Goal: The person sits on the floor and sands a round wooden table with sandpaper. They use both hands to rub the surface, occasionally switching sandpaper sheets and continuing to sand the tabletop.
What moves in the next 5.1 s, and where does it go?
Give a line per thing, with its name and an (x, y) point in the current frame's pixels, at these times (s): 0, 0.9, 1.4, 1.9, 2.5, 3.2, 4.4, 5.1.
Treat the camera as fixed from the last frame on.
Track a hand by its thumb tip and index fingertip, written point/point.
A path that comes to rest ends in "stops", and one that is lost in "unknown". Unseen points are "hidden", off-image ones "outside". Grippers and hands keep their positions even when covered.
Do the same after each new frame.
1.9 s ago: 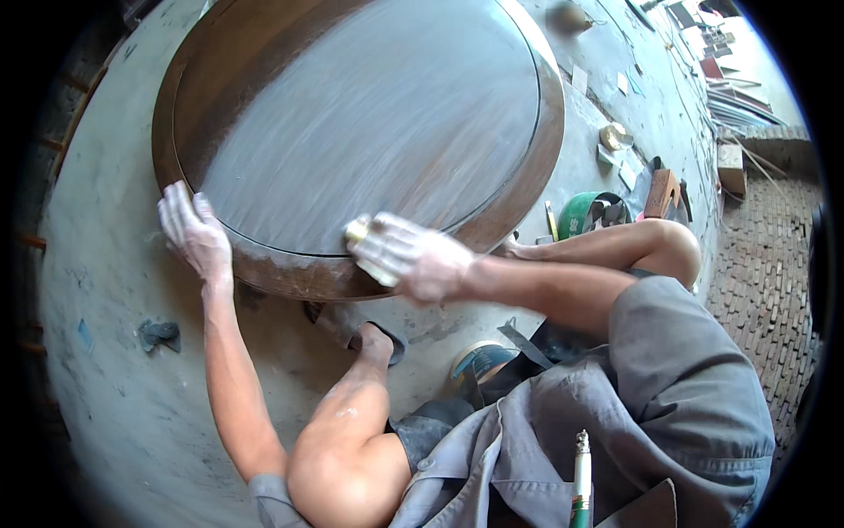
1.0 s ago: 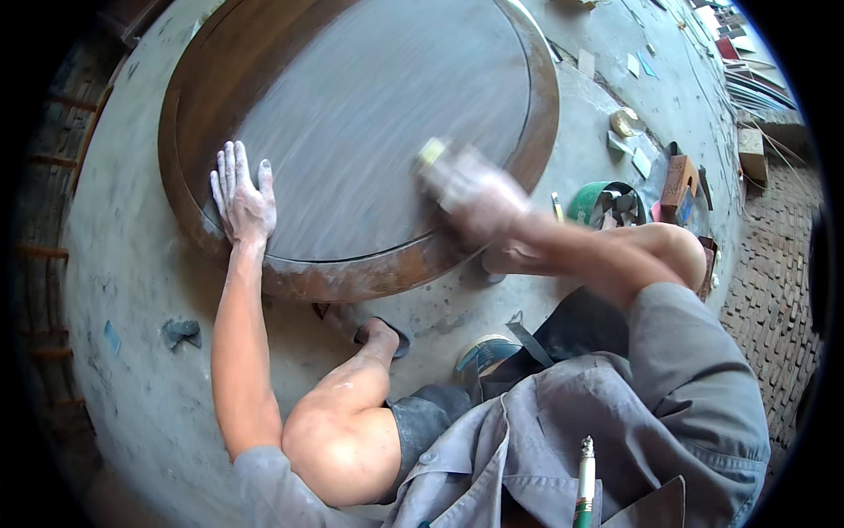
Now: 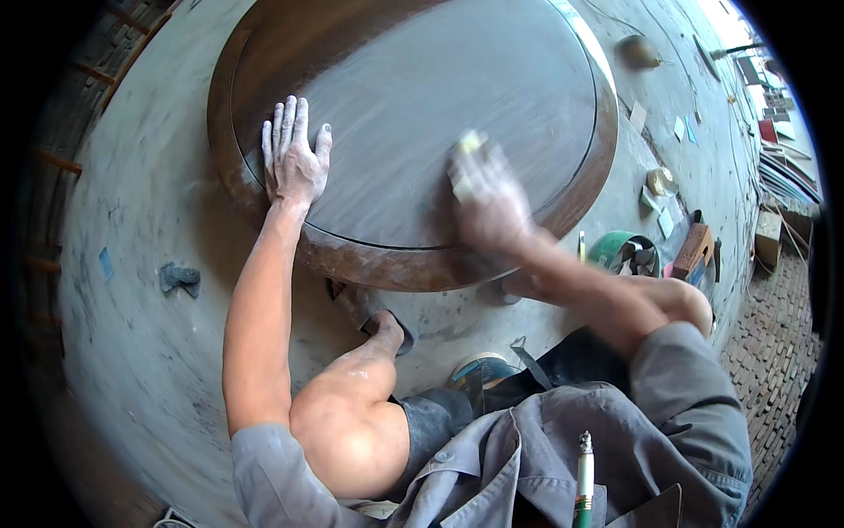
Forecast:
folded sandpaper: (468, 156) (416, 188) (424, 131) (473, 98) (473, 95) (408, 113) (436, 116) (536, 135)
left hand: (325, 127)/(301, 96) (325, 125)/(300, 96) (323, 125)/(299, 98) (324, 125)/(300, 97) (326, 125)/(303, 97) (316, 134)/(298, 105) (299, 144)/(283, 114) (293, 142)/(282, 112)
right hand: (465, 203)/(459, 163) (443, 224)/(418, 181) (451, 166)/(427, 126) (460, 149)/(445, 109) (461, 141)/(450, 103) (426, 142)/(408, 108) (460, 126)/(443, 97) (541, 152)/(540, 121)

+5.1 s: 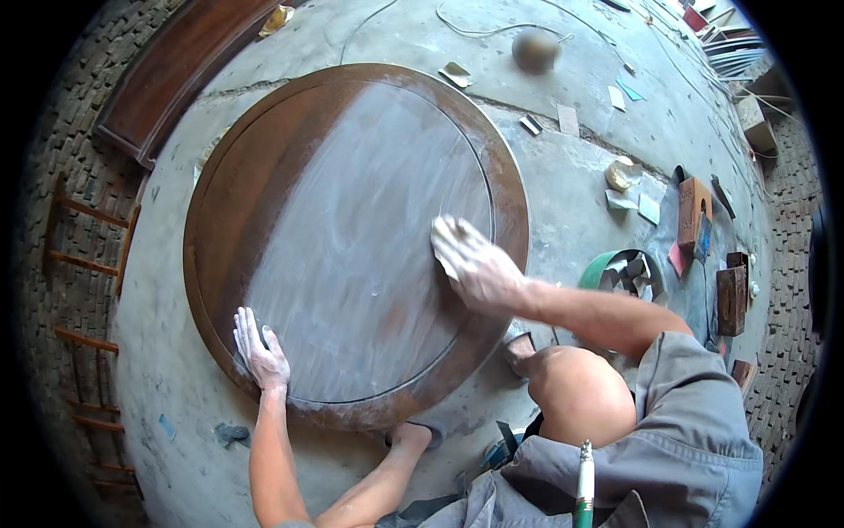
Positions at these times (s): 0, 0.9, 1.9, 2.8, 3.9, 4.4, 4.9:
folded sandpaper: (446, 242) (487, 192) (459, 194) (462, 129) (443, 121) (426, 128) (421, 126)
right hand: (458, 256)/(444, 226) (487, 238)/(477, 204) (463, 230)/(452, 198) (458, 171)/(451, 139) (435, 148)/(433, 124) (426, 147)/(422, 125) (414, 156)/(412, 135)

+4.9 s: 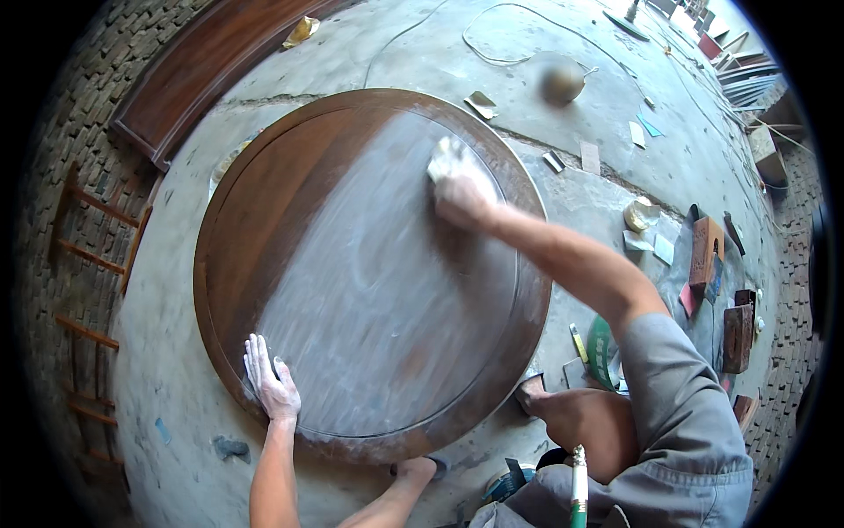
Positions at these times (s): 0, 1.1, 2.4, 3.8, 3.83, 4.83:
folded sandpaper: (444, 160) (434, 137) (427, 135) (379, 100) (372, 105) (536, 161)
right hand: (436, 192)/(434, 168) (427, 153)/(428, 131) (418, 162)/(415, 143) (379, 128)/(377, 101) (370, 132)/(367, 105) (532, 182)/(546, 166)

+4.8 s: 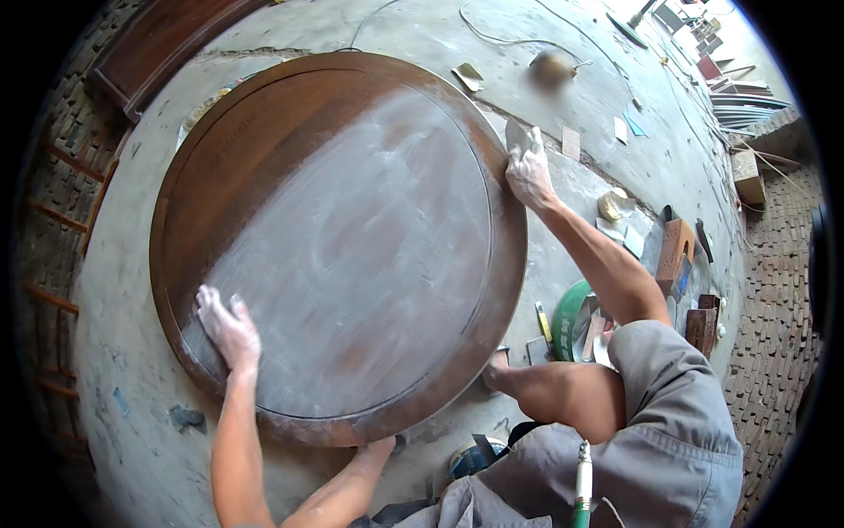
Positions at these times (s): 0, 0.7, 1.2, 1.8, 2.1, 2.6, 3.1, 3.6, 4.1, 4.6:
folded sandpaper: (518, 139) (488, 140) (477, 139) (479, 139) (496, 178) (515, 265) (513, 208) (515, 246) (494, 333) (509, 258)
left hand: (230, 302)/(208, 287) (252, 294)/(234, 268) unknown
right hand: (512, 159)/(528, 146) (490, 154)/(481, 125) (476, 153)/(465, 126) (477, 152)/(472, 122) (492, 196)/(487, 164) (508, 293)/(505, 255) (504, 233)/(501, 201) (506, 273)/(502, 234) (493, 361)/(489, 326) (504, 288)/(499, 253)

